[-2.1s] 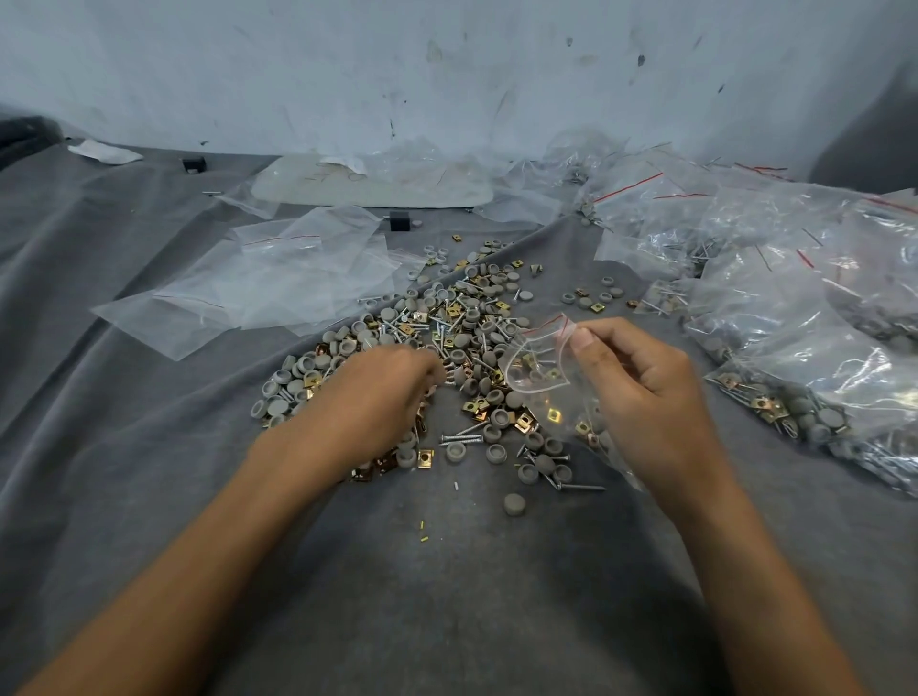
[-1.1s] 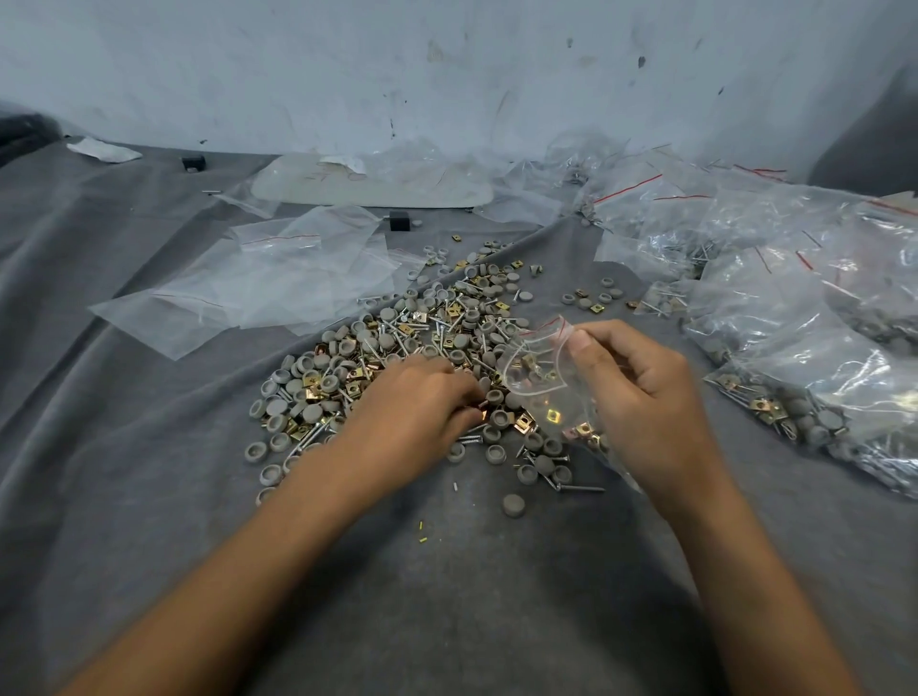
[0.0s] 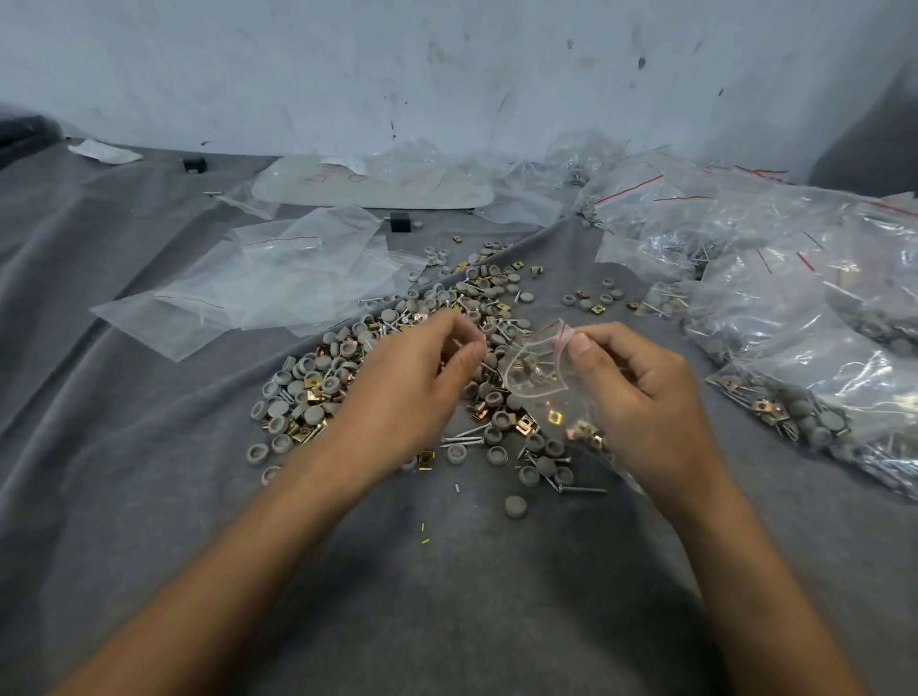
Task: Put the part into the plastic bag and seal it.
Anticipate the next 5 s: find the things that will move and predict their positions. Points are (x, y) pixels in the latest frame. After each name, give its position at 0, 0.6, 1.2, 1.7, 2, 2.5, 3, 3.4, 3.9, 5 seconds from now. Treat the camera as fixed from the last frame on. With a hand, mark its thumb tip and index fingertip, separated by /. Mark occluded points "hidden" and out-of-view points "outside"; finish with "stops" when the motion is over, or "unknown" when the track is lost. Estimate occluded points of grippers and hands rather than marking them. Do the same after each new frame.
clear zip bag with red stripe: (562, 397) (562, 401) (590, 373) (590, 378) (579, 383) (571, 391) (539, 405) (537, 405) (541, 408) (568, 383)
bunch of silver screws: (463, 438) (463, 438) (463, 438) (469, 450) (472, 458) (470, 430) (474, 356) (479, 354) (503, 369) hidden
left hand: (484, 346)/(489, 348) (470, 340)/(467, 359) (462, 393)/(459, 399) (485, 439)/(466, 443) (474, 460)/(439, 455) (470, 430)/(455, 436) (492, 348)/(491, 364) (496, 356)/(494, 363) (510, 383)/(522, 353) (447, 387)/(427, 392)
right hand: (575, 337)/(555, 351) (573, 342)/(551, 351) (621, 318)/(598, 324) (619, 318)/(598, 326) (612, 321)/(586, 330) (598, 327)/(572, 335) (552, 349)/(528, 357) (551, 345)/(525, 356) (549, 346)/(522, 354) (599, 317)/(569, 330)

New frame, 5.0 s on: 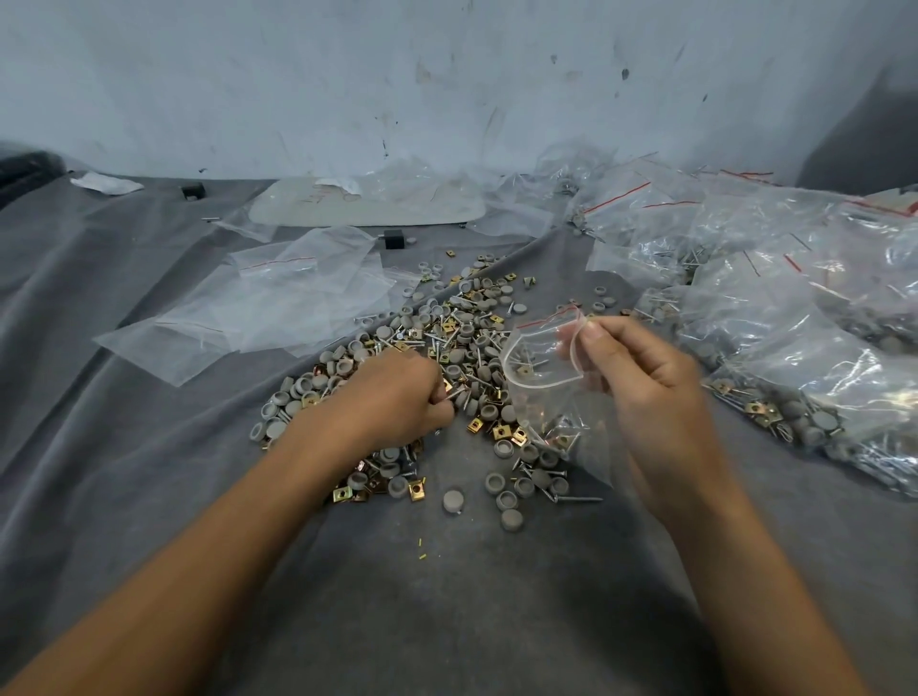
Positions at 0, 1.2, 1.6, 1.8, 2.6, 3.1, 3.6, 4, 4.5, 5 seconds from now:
clear zip bag with red stripe: (556, 395) (522, 423) (519, 425) (521, 426) (539, 408) (527, 410) (529, 416) (459, 384) (474, 417) (459, 410)
left hand: (443, 401)/(423, 407) (472, 392)/(470, 398) (477, 385)/(473, 388) (480, 385)/(489, 375) (426, 388)/(420, 401) (461, 359)/(475, 333) (493, 349)/(492, 349) (457, 319)/(457, 334) (474, 329)/(477, 345) (463, 324)/(460, 339)
right hand: (584, 329)/(556, 343) (525, 361)/(507, 378) (521, 363)/(502, 381) (522, 363)/(499, 378) (556, 346)/(532, 365) (547, 349)/(517, 362) (575, 332)/(518, 343) (503, 378)/(516, 323) (489, 340)/(489, 335) (481, 356)/(493, 318)

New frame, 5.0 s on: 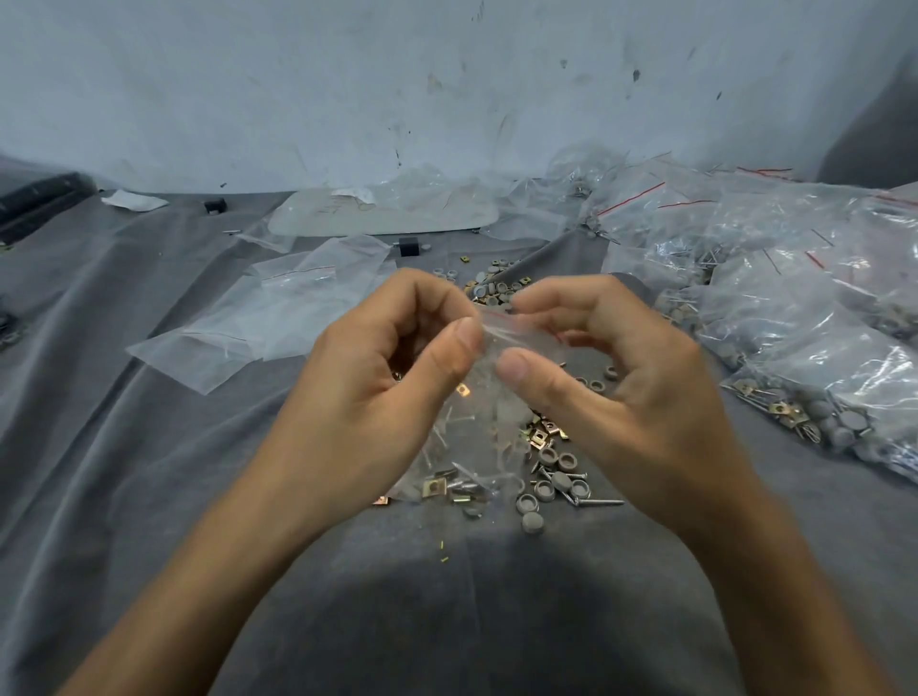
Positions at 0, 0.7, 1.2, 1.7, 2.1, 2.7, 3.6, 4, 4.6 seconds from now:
clear zip bag with red stripe: (480, 413) (500, 398) (509, 406) (505, 436) (506, 438) (495, 391) hidden hidden hidden
clear zip bag with red stripe: hidden hidden hidden hidden hidden hidden (325, 297) (329, 304) (440, 340)
left hand: (484, 329)/(480, 344) (435, 326)/(445, 332) (454, 347)/(458, 347) (500, 387)/(500, 381) (504, 387)/(503, 382) (444, 341)/(442, 336) (323, 314)/(312, 291) (322, 310)/(324, 321) (377, 313)/(397, 331)
right hand: (501, 360)/(512, 323) (579, 326)/(570, 300) (571, 329)/(563, 302) (505, 389)/(507, 373) (515, 388)/(526, 390) (567, 346)/(581, 348) (662, 312)/(679, 287) (572, 336)/(568, 310) (513, 356)/(517, 327)

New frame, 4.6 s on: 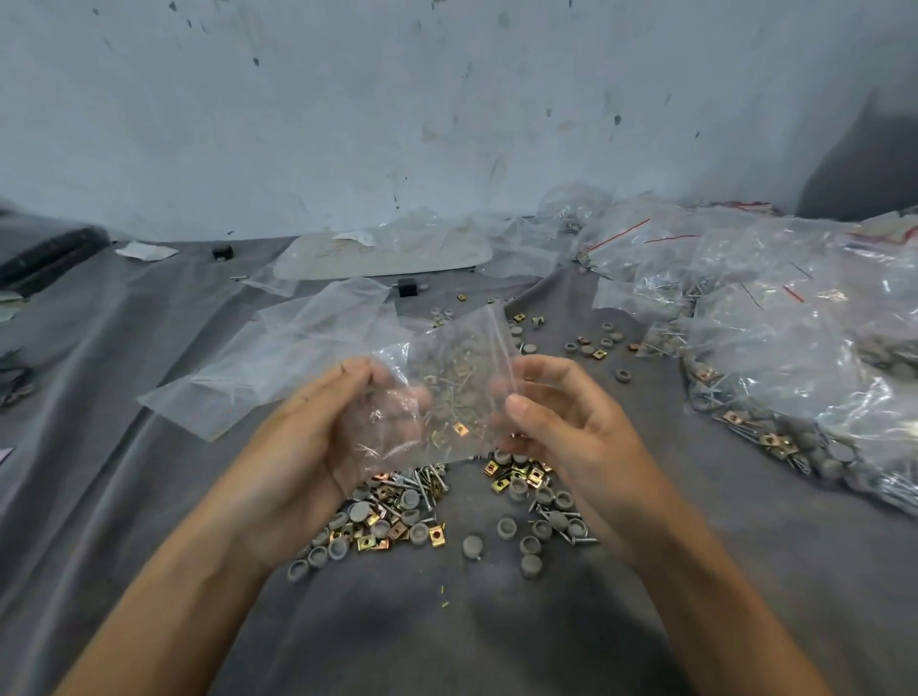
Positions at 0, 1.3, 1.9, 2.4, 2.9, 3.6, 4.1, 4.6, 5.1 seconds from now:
clear zip bag with red stripe: (433, 390) (488, 387) (576, 395) (632, 408) (619, 419) (546, 439) (509, 469) (514, 466) (541, 455)
left hand: (374, 368)/(393, 386) (406, 436)/(416, 431) (468, 449)/(491, 451) (528, 515)/(597, 484) (538, 495)/(555, 473) (472, 484)/(476, 479) (475, 455)/(479, 450) (493, 451)/(481, 439) (493, 467)/(514, 407)
right hand: (504, 403)/(506, 374) (567, 380)/(564, 377) (638, 341)/(629, 330) (666, 332)/(659, 318) (628, 345)/(628, 332) (546, 431)/(530, 410) (509, 455)/(489, 437) (511, 452)/(490, 430) (531, 436)/(512, 415)

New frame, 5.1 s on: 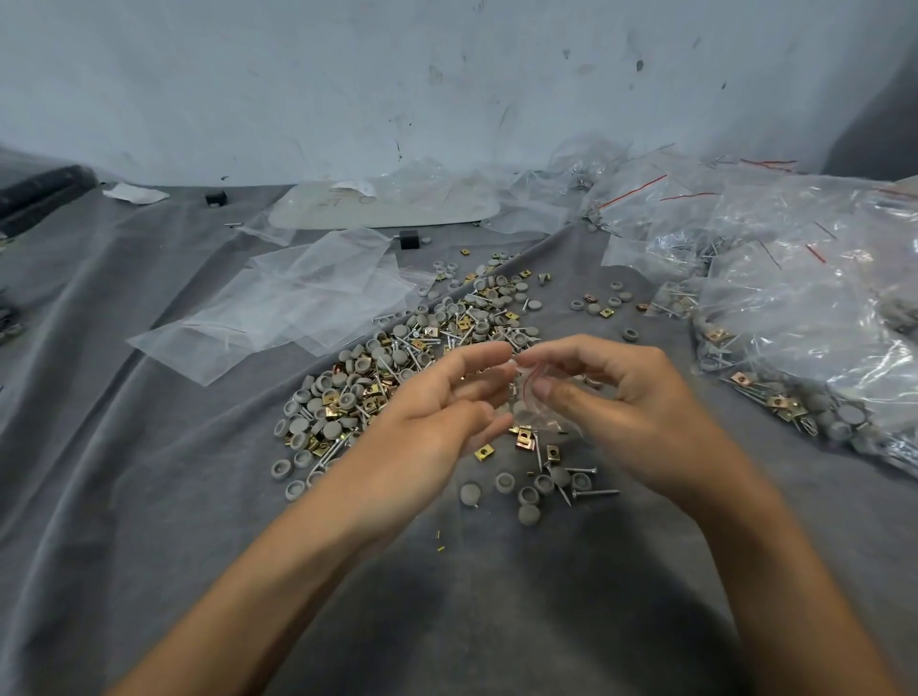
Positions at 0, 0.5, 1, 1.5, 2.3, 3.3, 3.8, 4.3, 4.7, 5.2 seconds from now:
clear zip bag with red stripe: (545, 405) (556, 402) (541, 408) (541, 410) (590, 380) (575, 392) (572, 395) (548, 407) stops
round grey plastic cap: (469, 494) (479, 488) (469, 437) (496, 381) hidden hidden hidden hidden hidden hidden
round grey plastic cap: (505, 482) (505, 482) (473, 434) (499, 382) hidden hidden hidden hidden hidden hidden
bunch of brass clip nuts: hidden hidden hidden hidden (533, 433) (494, 462) (478, 397) (501, 384) (470, 386) (491, 387)
left hand: (496, 414)/(520, 354) (501, 483)/(494, 464) (490, 438)/(478, 437) (501, 385)/(504, 375) (545, 445)/(541, 400) (505, 469)/(515, 451) (480, 404)/(476, 413) (490, 386)/(498, 392) (488, 404)/(499, 376) (490, 399)/(501, 378)
right hand: (536, 385)/(517, 363) (547, 381)/(533, 358) (535, 396)/(519, 373) (535, 391)/(519, 370) (593, 336)/(584, 312) (569, 352)/(559, 329) (564, 361)/(551, 336) (533, 388)/(518, 368) (538, 386)/(523, 365) (533, 391)/(516, 372)

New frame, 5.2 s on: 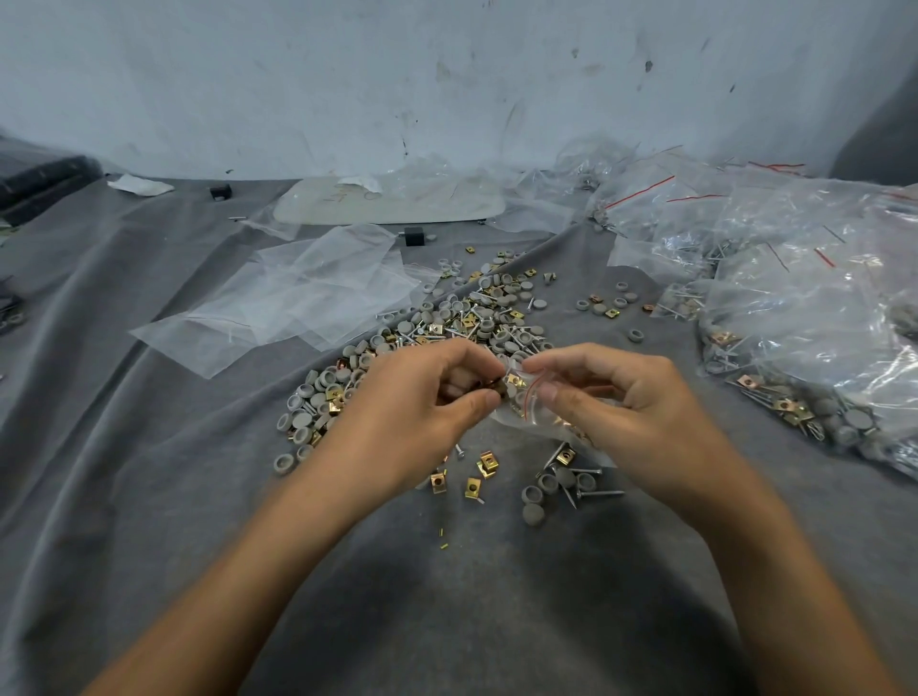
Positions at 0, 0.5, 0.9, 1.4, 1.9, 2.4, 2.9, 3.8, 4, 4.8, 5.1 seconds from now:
clear zip bag with red stripe: (552, 410) (554, 411) (553, 413) (554, 409) (564, 408) (573, 396) (653, 351) (632, 385) (625, 385) (555, 408) (554, 405)
bunch of brass clip nuts: (498, 385) (512, 383) (520, 386) hidden hidden hidden hidden hidden hidden hidden hidden
square brass clip nut: (472, 488) (472, 488) (472, 488) (472, 488) (475, 433) (478, 353) hidden hidden hidden hidden hidden
left hand: (497, 397)/(508, 376) (515, 397)/(507, 379) (516, 395)/(521, 380) (487, 378)/(487, 378) (476, 429)/(482, 436) (488, 359)/(485, 359) (426, 374)/(433, 377) (412, 424)/(406, 409) (416, 422)/(404, 418) (478, 393)/(473, 401) (435, 346)/(437, 356)
right hand: (540, 390)/(524, 370) (541, 390)/(525, 370) (540, 390)/(523, 370) (548, 387)/(531, 365) (561, 380)/(543, 354) (600, 352)/(577, 331) (696, 295)/(679, 261) (649, 321)/(631, 309) (645, 322)/(626, 310) (559, 364)/(528, 362) (562, 362)/(532, 362)

